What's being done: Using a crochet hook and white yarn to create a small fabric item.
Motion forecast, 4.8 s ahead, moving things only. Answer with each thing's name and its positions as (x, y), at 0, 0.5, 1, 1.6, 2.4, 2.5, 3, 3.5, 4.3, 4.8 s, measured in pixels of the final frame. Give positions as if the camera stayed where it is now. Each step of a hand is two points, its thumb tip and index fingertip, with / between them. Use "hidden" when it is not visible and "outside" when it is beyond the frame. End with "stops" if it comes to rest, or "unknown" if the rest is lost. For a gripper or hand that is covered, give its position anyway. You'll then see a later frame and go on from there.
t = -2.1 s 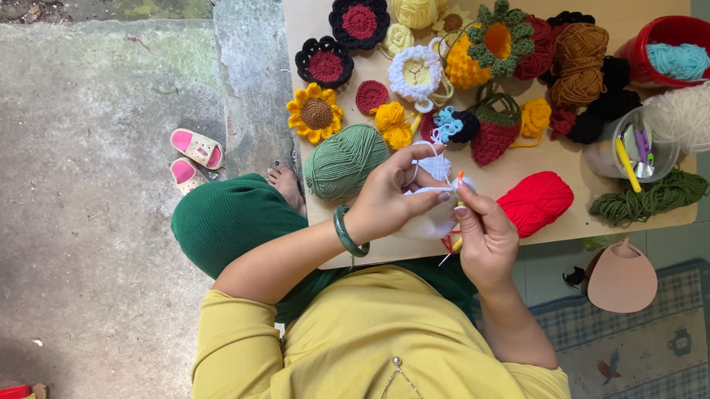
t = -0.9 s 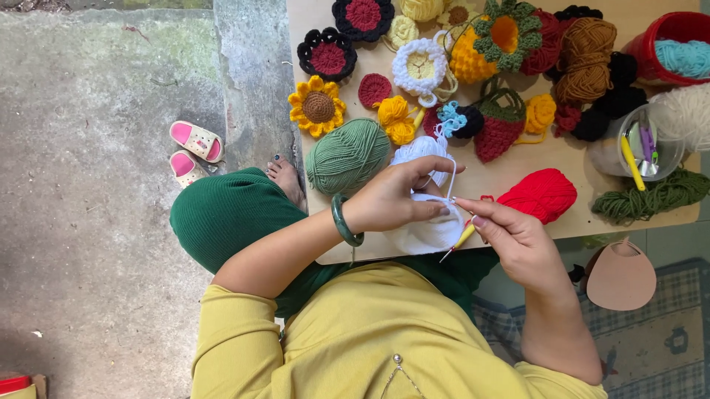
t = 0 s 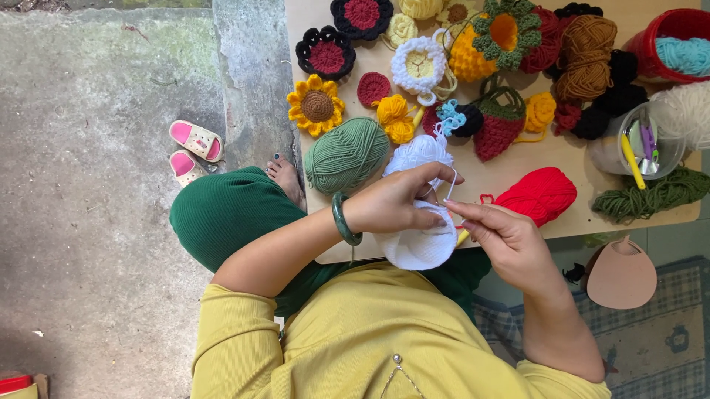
white crocheted piece: (422, 239) (431, 227) (436, 213) (424, 235) (446, 198) (442, 197) (422, 230) (414, 236) (409, 242) (423, 239)
yellow-handled crochet hook: (470, 222) (468, 220) (464, 210) (473, 221) (463, 214) (465, 207) (479, 220) (475, 222) (478, 239) (474, 223)
left hand: (442, 223)/(462, 183) (444, 216)/(461, 179) (451, 198)/(467, 160) (449, 221)/(459, 176) (454, 200)/(471, 165) (454, 199)/(466, 162) (444, 213)/(458, 174) (436, 218)/(458, 181) (428, 229)/(457, 208) (445, 222)/(463, 198)
right hand: (465, 221)/(447, 204) (468, 218)/(452, 196) (467, 211)/(465, 186) (475, 222)/(477, 202) (473, 209)/(496, 168) (469, 211)/(509, 172) (465, 219)/(486, 196) (471, 226)/(472, 218) (481, 235)/(472, 230) (478, 228)/(465, 201)

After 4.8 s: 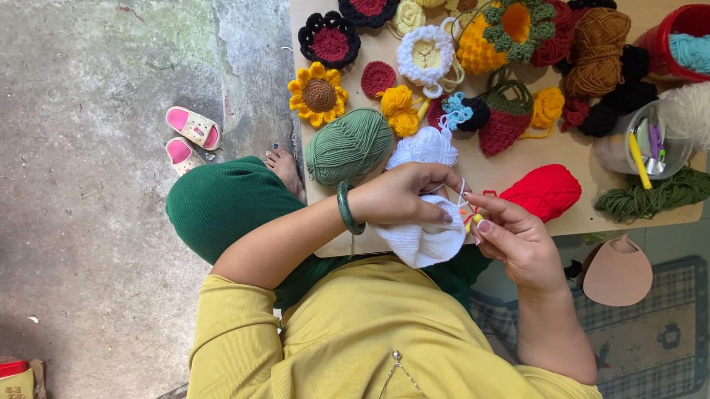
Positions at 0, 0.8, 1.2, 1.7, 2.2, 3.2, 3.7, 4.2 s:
white crocheted piece: (426, 235) (435, 227) (437, 202) (452, 179) (438, 209) (435, 231) (444, 201) (446, 197)
yellow-handled crochet hook: (478, 219) (485, 226) (478, 214) (469, 201) (479, 201) (483, 227) (475, 219) (470, 212)
left hand: (449, 218)/(468, 194) (453, 206)/(473, 183) (446, 206)/(467, 179) (457, 183)/(464, 163) (450, 192)/(455, 155) (447, 212)/(473, 178) (453, 209)/(475, 184) (465, 207)/(473, 177)
right hand: (481, 225)/(469, 197) (488, 231)/(468, 210) (493, 233)/(465, 211) (471, 204)/(473, 174) (475, 205)/(481, 190) (489, 229)/(474, 207) (478, 218)/(464, 196) (474, 217)/(477, 198)

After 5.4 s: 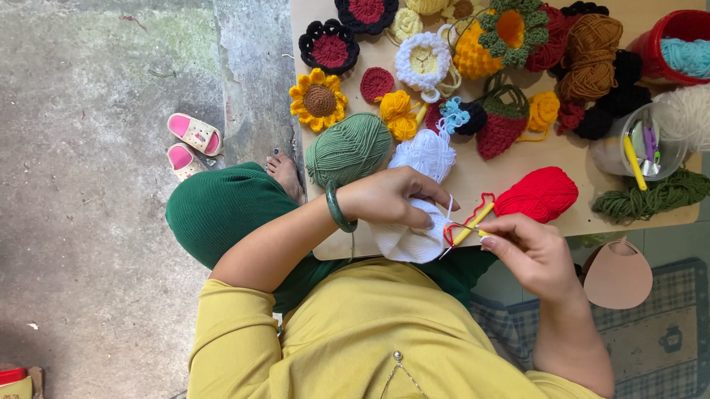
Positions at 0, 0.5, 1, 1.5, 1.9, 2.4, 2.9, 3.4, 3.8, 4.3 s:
white crocheted piece: (413, 235) (425, 235) (433, 238) (428, 237) (438, 201) (451, 184) (436, 214) (438, 236) (434, 231) (429, 224)
yellow-handled crochet hook: (485, 234) (471, 223) (474, 225) (472, 217) (470, 209) (468, 200) (472, 211) (478, 223) (470, 219) hidden
left hand: (430, 220)/(457, 206) (445, 220)/(462, 197) (445, 208)/(461, 192) (441, 211)/(460, 197) (446, 203)/(459, 185) (454, 192)/(459, 167) (443, 199)/(458, 175) (449, 211)/(467, 187) (442, 201)/(488, 180) (448, 211)/(467, 141)
right hand: (487, 237)/(481, 228) (472, 226)/(459, 204) (478, 231)/(464, 212) (493, 238)/(463, 219) (485, 230)/(462, 206) (471, 203)/(473, 182) (495, 219)/(474, 203) (480, 228)/(465, 209) (478, 226)/(468, 203) (468, 214)/(461, 199)

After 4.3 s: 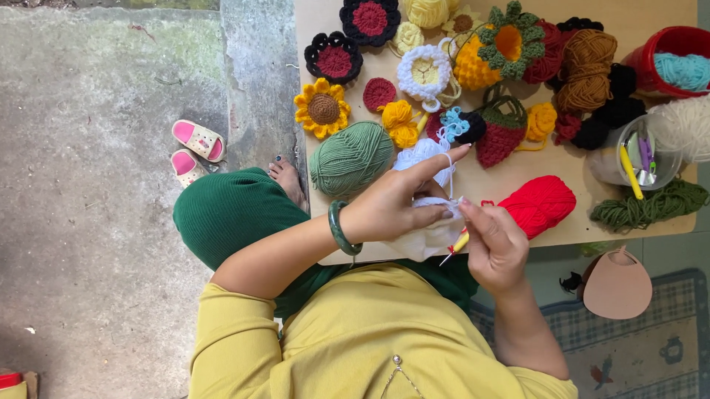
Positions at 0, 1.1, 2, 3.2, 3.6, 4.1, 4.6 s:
white crocheted piece: (430, 228) (407, 249) (422, 243) (439, 209) (456, 181) (433, 216) (442, 217)
yellow-handled crochet hook: hidden (478, 231) (473, 228) hidden (465, 205) (488, 220) (472, 219)
left hand: (449, 216)/(467, 148) (431, 239)/(467, 200) (446, 234)/(471, 193) (446, 210)/(466, 178) (452, 196)/(456, 163) (439, 205)/(449, 158) (440, 204)/(463, 165)
right hand: (469, 220)/(461, 205) (477, 237)/(472, 232) (477, 232)/(464, 209) (486, 236)/(463, 215) (468, 211)/(464, 189) (485, 221)/(463, 205) (472, 220)/(460, 191)

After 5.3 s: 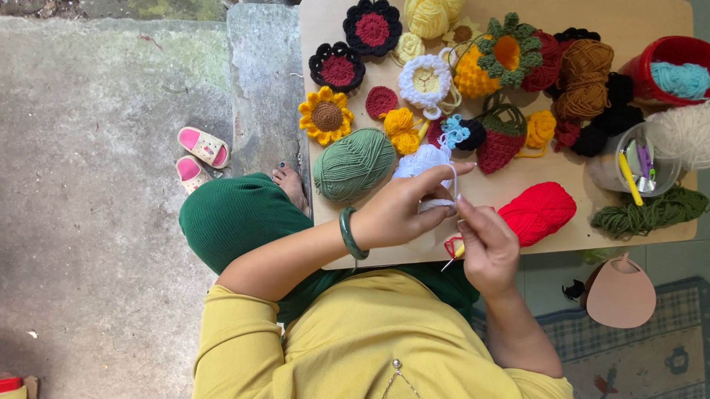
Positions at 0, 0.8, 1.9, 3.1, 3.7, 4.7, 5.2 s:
white crocheted piece: (437, 206) (406, 250) (438, 235) (467, 193) (441, 221) (444, 207) (420, 241)
left hand: (451, 213)/(464, 174) (431, 236)/(463, 209) (447, 215)/(466, 184) (457, 202)/(477, 185) (446, 202)/(451, 158) (459, 211)/(467, 173) (441, 222)/(464, 188)
right hand: (461, 222)/(459, 200) (480, 238)/(476, 232) (482, 234)/(471, 210) (477, 219)/(468, 198) (478, 223)/(464, 204) (471, 219)/(465, 202) (475, 228)/(475, 219)

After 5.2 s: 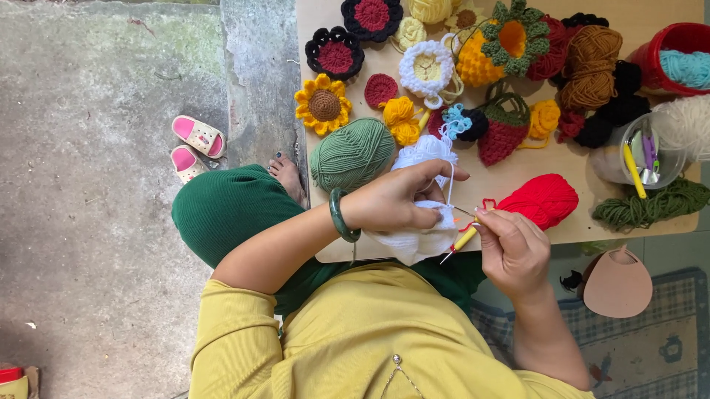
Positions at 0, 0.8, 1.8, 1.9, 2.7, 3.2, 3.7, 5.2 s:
white crocheted piece: (419, 235) (434, 219) (450, 217) (455, 209) (484, 197) (478, 185) (469, 159) (413, 188)
yellow-handled crochet hook: (478, 219) (478, 224) (451, 237) (451, 238) (441, 224) (442, 225) (438, 195) (396, 159)
left hand: (440, 216)/(465, 181) (443, 210)/(456, 193) (450, 208)/(450, 206) (449, 208)/(450, 208) (446, 193)/(445, 188) (447, 194)/(439, 187) (449, 158)/(438, 149) (442, 179)/(453, 178)
right hand: (475, 222)/(476, 213) (480, 232)/(483, 216) (447, 220)/(450, 200) (455, 215)/(457, 198) (457, 224)/(446, 227) (475, 217)/(472, 229) (446, 208)/(448, 206) (639, 371)/(694, 343)

